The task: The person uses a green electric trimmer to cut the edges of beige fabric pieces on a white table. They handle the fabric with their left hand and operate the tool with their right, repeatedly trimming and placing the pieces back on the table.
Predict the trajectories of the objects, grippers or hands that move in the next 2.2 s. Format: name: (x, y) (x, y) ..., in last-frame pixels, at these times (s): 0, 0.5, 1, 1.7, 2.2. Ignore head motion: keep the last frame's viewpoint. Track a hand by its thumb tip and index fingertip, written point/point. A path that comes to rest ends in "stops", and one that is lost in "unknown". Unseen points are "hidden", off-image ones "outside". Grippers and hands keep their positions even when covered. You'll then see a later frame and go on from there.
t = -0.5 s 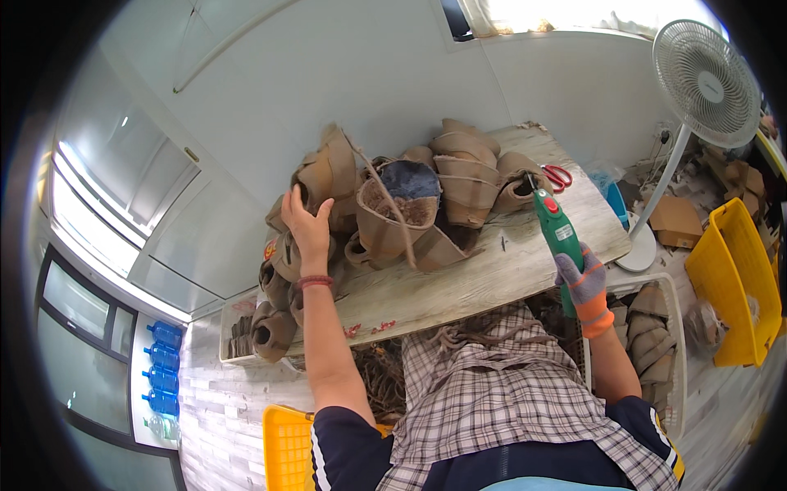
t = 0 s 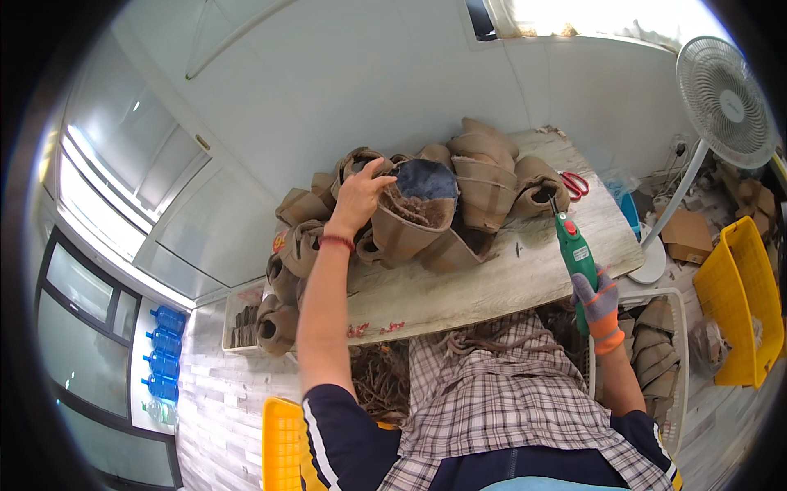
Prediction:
green electric trimmer: (575, 255) (587, 260) (561, 266) (543, 276) (535, 284)
beige fabric shoe upper with blue and furry lining: (414, 211) (414, 211) (415, 210) (424, 237) (441, 239)
left hand: (379, 188)/(392, 177) (351, 266)/(357, 269) (389, 232)/(393, 230) (370, 225)/(387, 215) (389, 228)/(406, 218)
right hand: (574, 276)/(577, 268) (584, 281)/(586, 272) (558, 289)/(566, 273) (548, 302)/(563, 263) (542, 310)/(557, 269)

